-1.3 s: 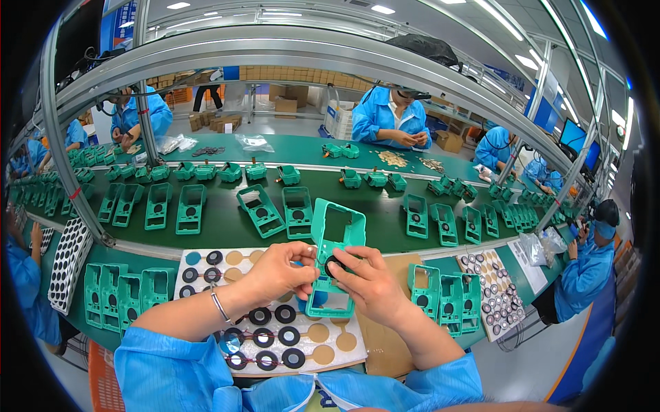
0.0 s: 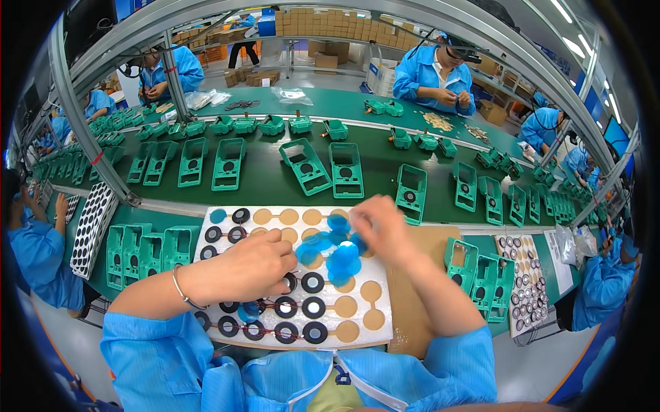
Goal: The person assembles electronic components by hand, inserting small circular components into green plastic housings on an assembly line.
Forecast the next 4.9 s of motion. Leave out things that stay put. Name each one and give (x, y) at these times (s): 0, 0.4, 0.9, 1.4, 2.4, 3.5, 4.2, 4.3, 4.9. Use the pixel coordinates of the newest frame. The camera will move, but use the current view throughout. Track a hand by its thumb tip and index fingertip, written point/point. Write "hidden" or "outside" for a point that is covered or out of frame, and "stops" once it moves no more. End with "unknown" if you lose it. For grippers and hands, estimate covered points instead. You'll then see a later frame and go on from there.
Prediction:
round black speaker: hidden hidden (341, 278) (352, 255) (372, 261) (420, 200) (477, 181) (472, 182) (428, 199)
green plastic housing: (346, 170) (346, 170) (346, 170) (346, 170) (346, 170) (346, 170) (346, 170) (436, 175) (589, 222)
round blue protective film: hidden hidden (340, 268) (348, 248) (350, 251) hidden hidden hidden hidden
left hand: (281, 287)/(287, 268) (278, 293)/(283, 271) (315, 275)/(324, 266) (340, 256)/(344, 252) (349, 255)/(350, 259) (335, 271)/(328, 268) (367, 168)/(358, 169) (363, 175)/(358, 174) (376, 184)/(373, 185)
right hand: (358, 224)/(362, 214) (322, 277)/(322, 272) (343, 277)/(338, 268) (355, 265)/(354, 250) (369, 274)/(367, 246) (421, 213)/(419, 184) (471, 193)/(478, 174) (472, 192)/(477, 172) (417, 215)/(427, 197)

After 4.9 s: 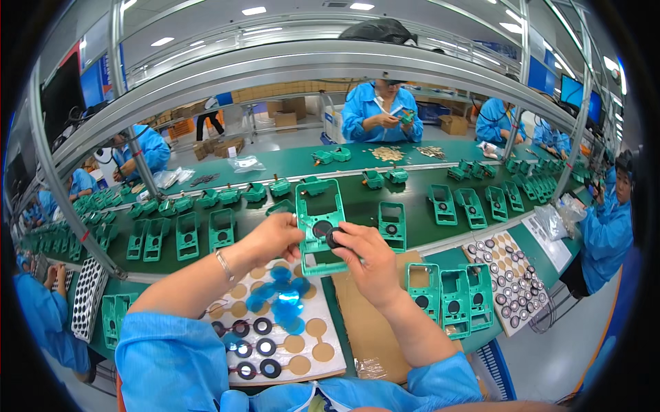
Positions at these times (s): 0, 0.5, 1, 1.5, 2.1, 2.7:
round black speaker: (335, 237) (297, 270) (295, 273) (299, 261) (357, 223) (349, 228)
green plastic housing: (322, 227) (209, 298) (232, 284) (265, 257) (353, 220) (348, 225)
green plastic housing: (285, 214) (285, 214) (285, 214) (285, 214) (285, 214) (306, 212)
left hand: (303, 234)/(303, 235) (288, 278)/(290, 276) (288, 280)/(288, 280) (290, 277)/(292, 265) (287, 214)/(283, 219) (294, 211)/(294, 216)
right hand: (338, 252)/(340, 235) (313, 279)/(302, 266) (312, 287)/(298, 272) (303, 261)/(303, 249) (355, 220)/(361, 225) (293, 282)/(296, 278)

